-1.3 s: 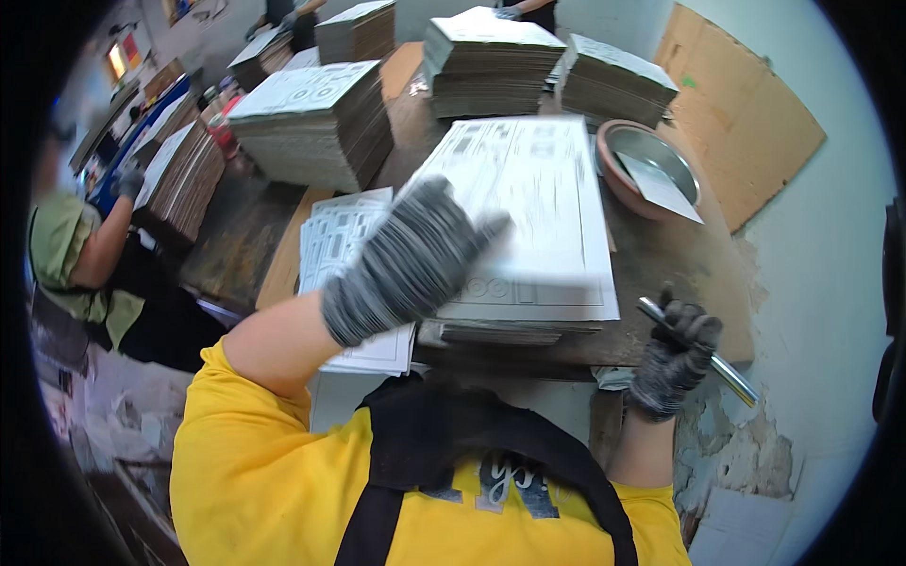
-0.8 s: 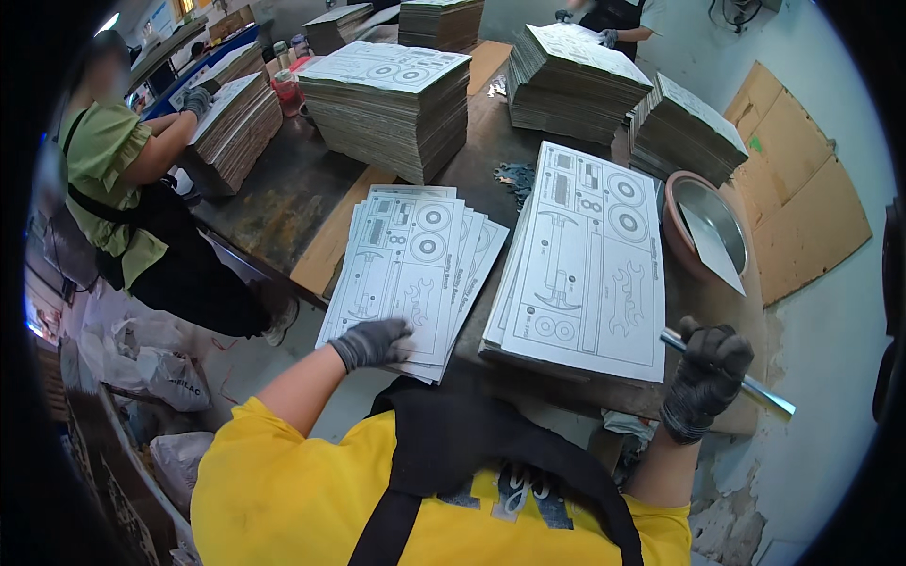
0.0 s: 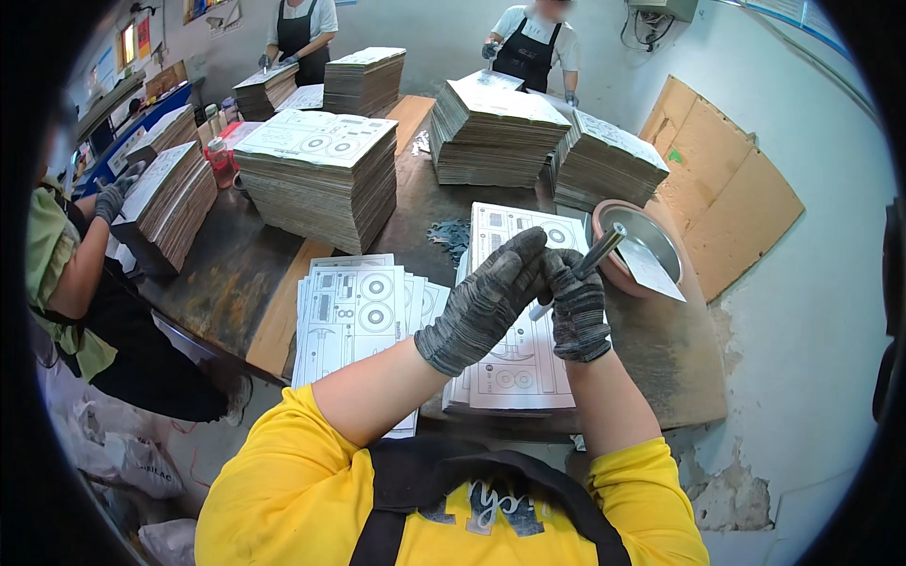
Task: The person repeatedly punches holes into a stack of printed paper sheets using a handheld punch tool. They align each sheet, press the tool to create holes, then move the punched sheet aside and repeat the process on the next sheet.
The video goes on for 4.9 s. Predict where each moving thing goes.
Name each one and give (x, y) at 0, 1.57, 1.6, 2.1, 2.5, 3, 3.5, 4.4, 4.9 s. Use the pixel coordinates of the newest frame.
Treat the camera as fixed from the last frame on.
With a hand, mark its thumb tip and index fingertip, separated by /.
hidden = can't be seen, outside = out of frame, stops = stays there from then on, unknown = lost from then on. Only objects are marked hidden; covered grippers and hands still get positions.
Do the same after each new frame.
metal rod punch tool: (578, 272) (687, 385) (685, 385) (669, 382) (646, 363) (600, 353) (607, 348) (582, 354) (584, 450)
left hand: (507, 255)/(536, 234) (457, 478)/(460, 473) (458, 478)/(460, 473) (444, 480)/(452, 475) (452, 479)/(458, 472) (445, 473)/(451, 464) (404, 378)/(420, 382) (519, 263)/(525, 249) (521, 264)/(526, 250)
right hand: (547, 253)/(538, 266) (685, 361)/(664, 342) (681, 363)/(660, 343) (661, 360)/(643, 343) (636, 341)/(615, 324) (567, 339)/(567, 322) (587, 330)/(584, 352) (541, 332)/(539, 318) (544, 423)/(555, 430)

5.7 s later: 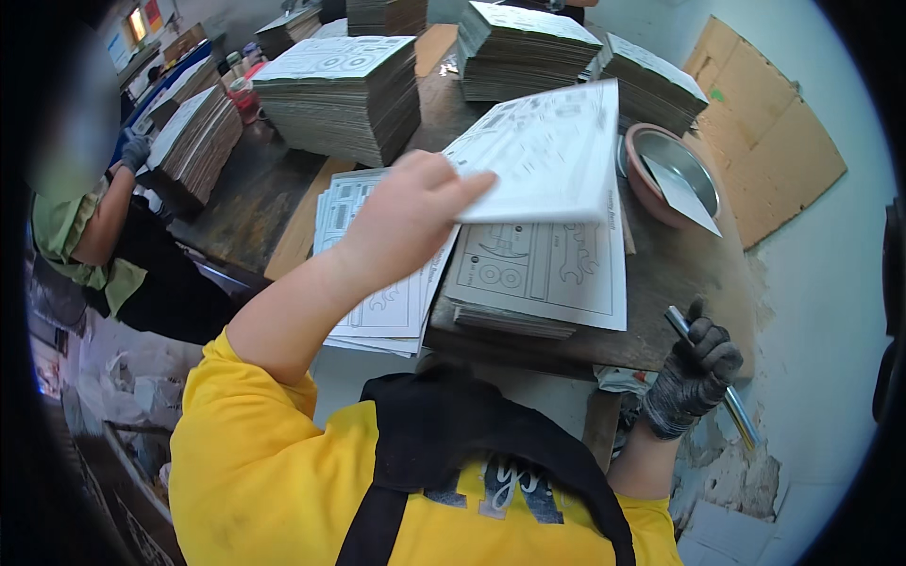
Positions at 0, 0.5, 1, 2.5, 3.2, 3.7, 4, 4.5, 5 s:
metal rod punch tool: (712, 376) (718, 359) (722, 371) (596, 167) (589, 316) (676, 333) (695, 348) (702, 313) (604, 183)
printed paper sheet: (531, 158) (534, 202) (543, 193) (352, 237) (352, 237) (352, 237) (352, 237) hidden hidden
printed paper sheet: hidden hidden hidden (544, 197) (544, 197) (544, 197) (532, 219) (366, 187) (353, 223)
left hand: (449, 213)/(491, 181) (518, 289)/(547, 266) (533, 269)/(576, 240) (543, 169)/(547, 151) (539, 164)/(544, 149) (557, 249)/(569, 217) (524, 312)/(558, 295) (352, 280)/(367, 252) (544, 179)/(558, 154)
right hand: (729, 348)/(705, 370) (741, 330)/(714, 352) (743, 345)/(716, 368) (580, 141)/(577, 166) (544, 293)/(554, 300) (687, 301)/(661, 335) (708, 318)/(683, 343) (723, 278)/(699, 308) (585, 155)/(580, 178)

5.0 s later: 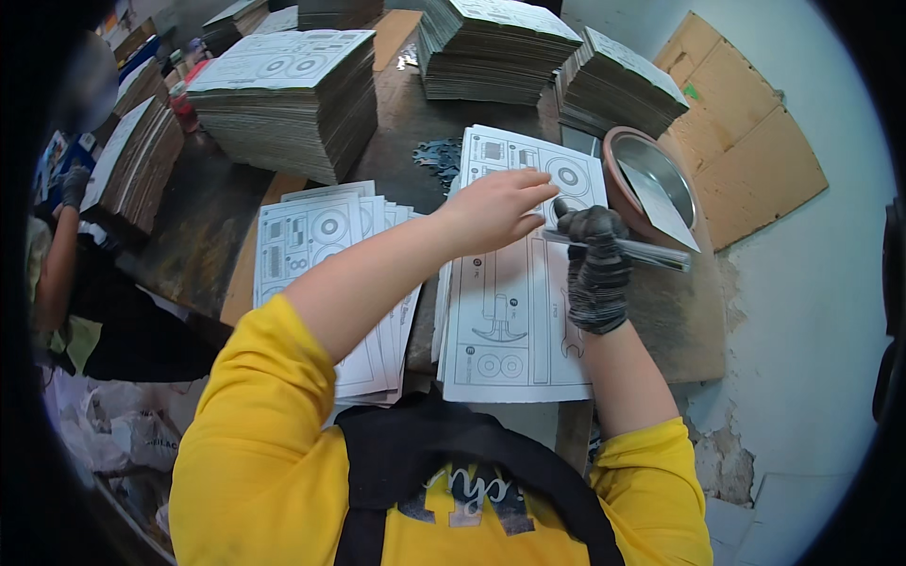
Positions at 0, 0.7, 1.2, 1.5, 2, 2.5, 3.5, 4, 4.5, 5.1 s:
metal rod punch tool: (616, 248) (599, 394) (594, 448) (681, 431) (711, 408) (704, 383) (588, 203) (593, 374) (660, 405) (696, 395)
printed paper sheet: (529, 269) (529, 269) (529, 269) (529, 269) (525, 247) (340, 266) (355, 249) (355, 249) (355, 249) hidden
printed paper sheet: hidden hidden hidden hidden hidden (522, 238) (522, 238) (522, 238) (522, 238) (383, 215)
left hand: (538, 223)/(554, 191) (534, 204)/(543, 185) (532, 198)/(540, 184) (532, 383)/(554, 338) (534, 357)/(577, 329) (321, 357)/(331, 339) (520, 190)/(521, 163) (517, 186)/(518, 163) (537, 310)/(552, 267) (330, 336)/(354, 314)
right hand: (599, 215)/(586, 236) (558, 342)/(545, 333) (554, 406)/(551, 418) (694, 407)/(667, 425) (736, 387)/(707, 402) (727, 354)/(701, 376) (567, 175)/(560, 192) (536, 352)/(543, 353) (670, 372)/(643, 399) (716, 369)/(691, 388)

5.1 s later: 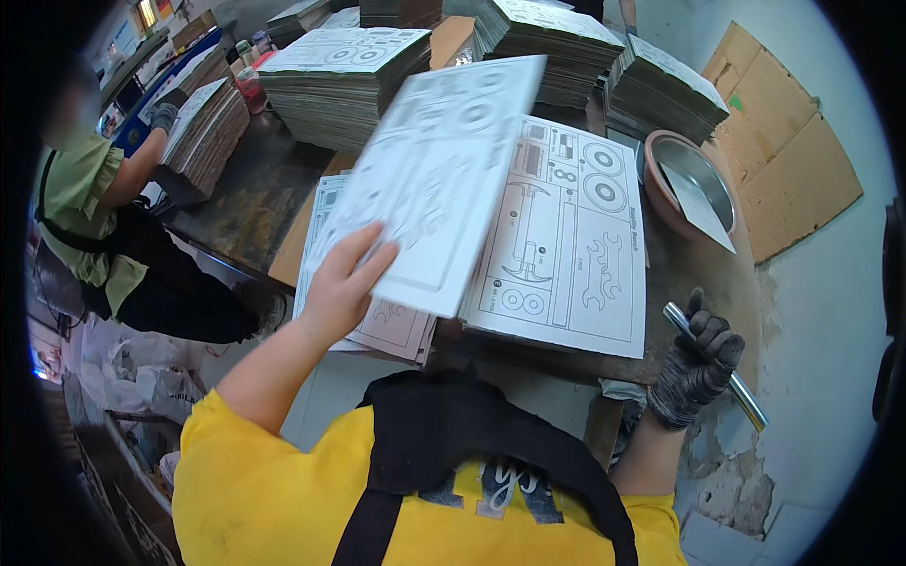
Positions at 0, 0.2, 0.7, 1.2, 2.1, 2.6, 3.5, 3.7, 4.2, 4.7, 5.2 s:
metal rod punch tool: (715, 366) (705, 338) (623, 210) (607, 248) (700, 415) (706, 371) (607, 215) (584, 322) (648, 380) (706, 406) (686, 340)
printed paper sheet: (432, 184) (362, 260) (361, 234) (361, 234) (361, 234) hidden hidden hidden hidden hidden hidden
printed paper sheet: (563, 233) (563, 233) (563, 233) (563, 233) (560, 234) (377, 238) (373, 220) (373, 220) (373, 220) (373, 220) hidden
printed paper sheet: hidden hidden hidden hidden hidden (563, 230) (563, 230) (563, 230) (563, 230) (547, 235) (365, 257)
left hand: (368, 271)/(393, 247) (341, 344)/(361, 327) (565, 185)/(574, 168) (565, 184)/(574, 169) (527, 334)/(576, 322) (354, 316)/(371, 298) (559, 186)/(573, 171) (561, 181)/(573, 170) (562, 211)/(575, 196) (498, 303)/(557, 273) (359, 323)/(380, 304)
right hand: (735, 336)/(711, 360) (723, 306)/(698, 333) (606, 182)/(595, 194) (569, 218)/(565, 231) (722, 382)/(689, 407) (727, 340)/(700, 361) (570, 191)/(569, 204) (552, 281)/(547, 284) (665, 340)/(628, 371) (723, 378)/(699, 398) (696, 311)/(678, 332)

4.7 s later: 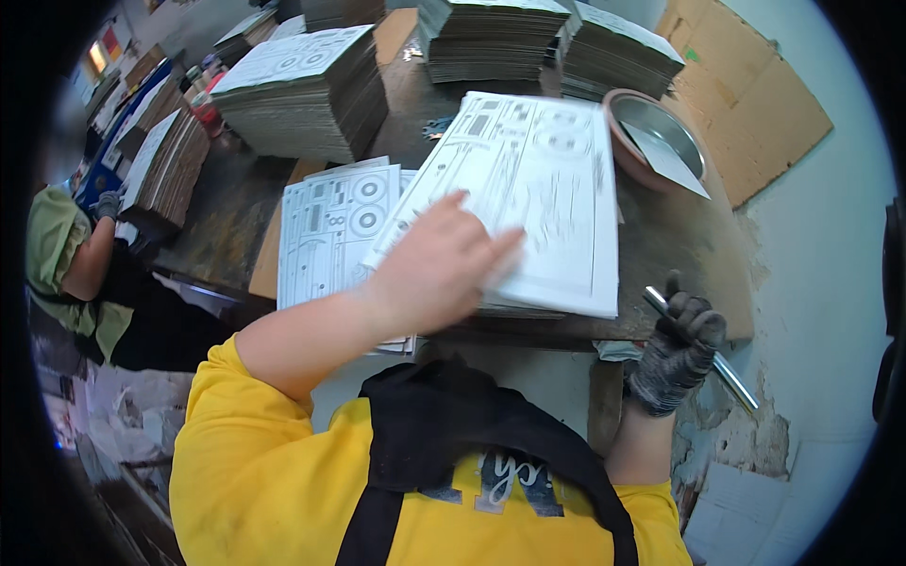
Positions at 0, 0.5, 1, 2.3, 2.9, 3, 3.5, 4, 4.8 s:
metal rod punch tool: (701, 348) (667, 283) (580, 170) (700, 339) (629, 206) (604, 177) (563, 180) (551, 355) (701, 322)
printed paper sheet: (510, 202) (339, 258) (337, 233) (337, 233) hidden hidden hidden hidden hidden
printed paper sheet: hidden (521, 197) (521, 197) (521, 202) (374, 235) stops
printed paper sheet: hidden hidden hidden hidden (525, 202) (525, 202) (525, 202) (525, 202) (437, 142)
left hand: (468, 276)/(521, 235) (342, 323)/(359, 300) (523, 154)/(528, 139) (482, 278)/(529, 248) (367, 280)/(381, 266) (418, 210)/(435, 187) (518, 158)/(529, 139) (517, 151)/(525, 136) (356, 221)/(386, 187)
right hand: (713, 317)/(692, 341) (672, 252)/(658, 277) (556, 144)/(549, 154) (712, 309)/(688, 331) (615, 172)/(609, 200) (586, 146)/(576, 167) (525, 162)/(526, 173) (522, 310)/(526, 329) (712, 287)/(692, 312)

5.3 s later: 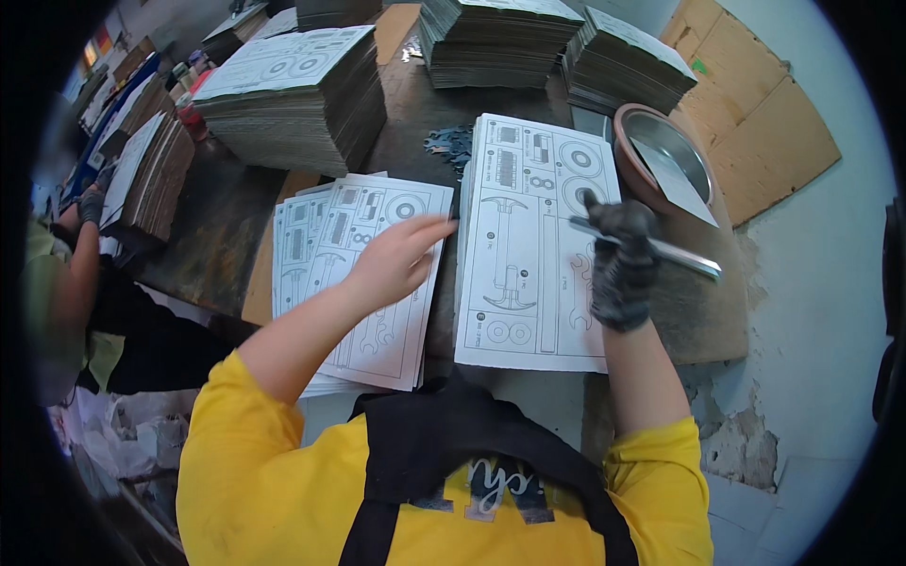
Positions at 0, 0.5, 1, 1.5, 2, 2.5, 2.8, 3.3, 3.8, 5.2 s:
metal rod punch tool: (646, 246) (591, 226) (576, 427) (697, 400) (702, 360) (597, 220) (587, 235) (563, 423) (703, 389) (587, 245)
printed paper sheet: (541, 238) (541, 238) (541, 238) (537, 249) (361, 255) (370, 230) (370, 230) (370, 230) (370, 230) hidden
printed paper sheet: hidden hidden hidden hidden (537, 241) (537, 241) (537, 241) (537, 241) (538, 255) (369, 233)
left hand: (427, 259)/(450, 231) (529, 188)/(537, 170) (527, 184)/(534, 166) (514, 361)/(565, 332) (330, 347)/(348, 324) (521, 198)/(532, 173) (523, 194)/(531, 175) (518, 188)/(524, 171) (513, 366)/(565, 342) (526, 194)/(536, 173)
right hand: (630, 212)/(615, 229) (555, 201)/(552, 218) (541, 389)/(553, 398) (714, 376)/(686, 390) (713, 331)/(690, 350) (571, 187)/(560, 201) (549, 210)/(543, 215) (521, 392)/(536, 397) (718, 365)/(695, 378) (537, 229)/(543, 237)

